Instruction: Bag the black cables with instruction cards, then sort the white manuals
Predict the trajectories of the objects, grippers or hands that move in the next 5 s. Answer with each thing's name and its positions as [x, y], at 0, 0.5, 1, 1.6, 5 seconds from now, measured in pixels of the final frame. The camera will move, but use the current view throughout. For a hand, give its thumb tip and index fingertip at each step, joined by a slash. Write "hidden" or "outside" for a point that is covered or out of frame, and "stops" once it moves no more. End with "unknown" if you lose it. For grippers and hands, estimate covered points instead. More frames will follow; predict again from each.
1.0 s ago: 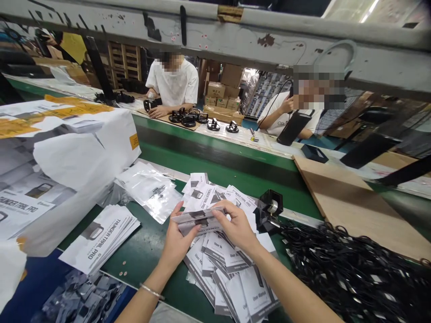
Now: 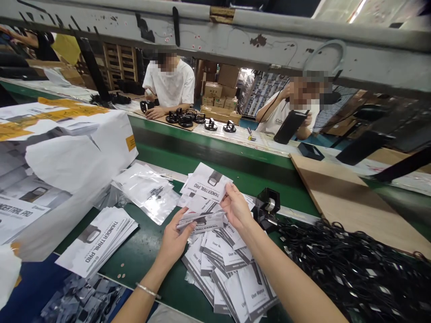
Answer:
stack of white Thunder Tank Pro manuals: [202, 222] [201, 218] [202, 219] [203, 216] [167, 252]
white Thunder Tank Pro manual: [207, 187] [214, 184] [230, 166] [211, 223] hidden
left hand: [194, 221]/[194, 211] [194, 222]/[196, 216] [195, 221]/[196, 215] [187, 216]/[195, 210] unknown
right hand: [227, 182]/[223, 184] [233, 178]/[231, 185] [251, 159]/[247, 168] [225, 204]/[223, 208] [173, 258]/[171, 240]

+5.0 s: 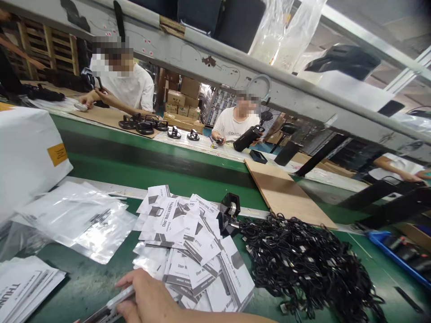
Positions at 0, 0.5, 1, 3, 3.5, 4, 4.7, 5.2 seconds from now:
stack of white Thunder Tank Pro manuals: [111, 307] [110, 313] outside outside stops
stack of white Thunder Tank Pro manuals: hidden hidden hidden [160, 224] [150, 245] [132, 269] [128, 275] [123, 280]
right hand: [120, 312]/[118, 285] [118, 317]/[117, 294] [125, 306]/[122, 301] [166, 218]/[171, 202] [166, 209]/[168, 212] [157, 188]/[159, 186] [162, 187]/[164, 188] [147, 283]/[142, 287]

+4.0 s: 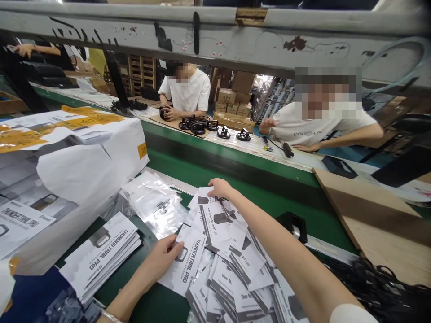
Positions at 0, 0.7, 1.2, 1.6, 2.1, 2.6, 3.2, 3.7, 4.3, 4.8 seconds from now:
stack of white Thunder Tank Pro manuals: [184, 260] [181, 265] [176, 266] [175, 268] [173, 271] [176, 271] [168, 261] [173, 263] [168, 270] [169, 270]
left hand: [188, 239]/[183, 252] [184, 245]/[187, 248] [175, 243]/[177, 244] [179, 245]/[182, 249] [173, 247]/[173, 244] [164, 247]/[170, 240] [161, 248]/[158, 238] [163, 252]/[167, 245] [159, 259]/[158, 247] [159, 260]/[158, 247]
right hand: [206, 187]/[208, 185] [211, 188]/[212, 188] [195, 280]/[191, 281] [204, 229]/[214, 224] [205, 246]/[208, 232] [203, 240]/[209, 250] [204, 250]/[207, 227] [201, 238]/[200, 244] [221, 237]/[225, 222] [222, 215]/[224, 218]

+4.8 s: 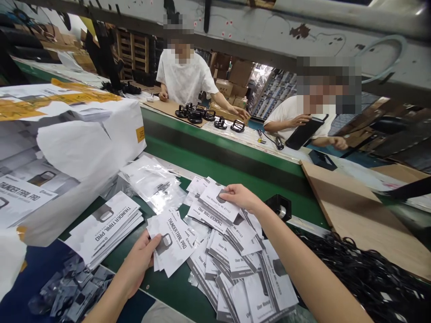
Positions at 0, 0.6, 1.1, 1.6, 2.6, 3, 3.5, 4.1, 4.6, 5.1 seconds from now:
stack of white Thunder Tank Pro manuals: [171, 241] [170, 242] [168, 246] [169, 249] [173, 246] [176, 252] [172, 246] [170, 251] [170, 247] [167, 250]
left hand: [162, 231]/[160, 223] [162, 231]/[162, 225] [162, 233]/[159, 224] [164, 234]/[160, 226] [169, 236]/[162, 222] [176, 233]/[173, 229] [173, 233]/[162, 224] [168, 240]/[161, 227] [164, 234]/[159, 227] [162, 234]/[156, 228]
right hand: [220, 194]/[222, 197] [172, 237]/[175, 227] [208, 216]/[216, 203] [227, 186]/[226, 191] [213, 207]/[210, 206] [181, 232]/[176, 222] [232, 236]/[233, 213] [242, 203]/[237, 204] [195, 225]/[193, 222] [194, 218]/[194, 206]

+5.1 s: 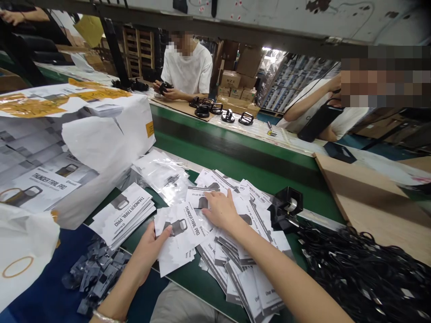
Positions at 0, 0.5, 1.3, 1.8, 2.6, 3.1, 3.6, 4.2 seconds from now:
stack of white Thunder Tank Pro manuals: [178, 236] [170, 234] [170, 220] [172, 228] [165, 233] [126, 227] [121, 213] [121, 213]
left hand: [173, 221]/[167, 216] [168, 225]/[160, 212] [156, 224]/[137, 201] [162, 231]/[158, 228] [157, 243]/[135, 225] [111, 241]/[108, 234] [139, 233]/[117, 218] [234, 216]/[229, 202]
right hand: [202, 208]/[203, 197] [203, 188]/[199, 191] [190, 218]/[193, 215] [188, 223]/[185, 207] [177, 231]/[182, 200] [146, 211]/[141, 201] [200, 201]/[202, 189] [255, 239]/[257, 211]

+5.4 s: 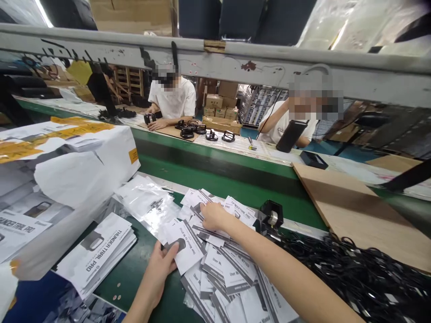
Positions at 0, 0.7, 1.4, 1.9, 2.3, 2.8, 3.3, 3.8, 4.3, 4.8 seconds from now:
stack of white manuals with speaker picture: [184, 245] [180, 249] [179, 248] [181, 253] [180, 269] [163, 237] [155, 247] [151, 255] [156, 256] [157, 248]
left hand: [178, 240]/[172, 231] [172, 240]/[170, 232] [177, 246]/[175, 234] [171, 244]/[174, 237] [168, 247]/[175, 245] [158, 237]/[159, 226] [131, 240]/[133, 236] [121, 259]/[133, 244] [122, 260]/[133, 249] [138, 257]/[135, 247]
right hand: [207, 219]/[202, 211] [203, 217]/[212, 208] [205, 224]/[212, 210] [198, 235]/[190, 236] [178, 241]/[174, 249] [174, 234]/[173, 222] [168, 249]/[166, 248] [174, 249]/[160, 238] [175, 245]/[170, 222] [168, 243]/[168, 218]

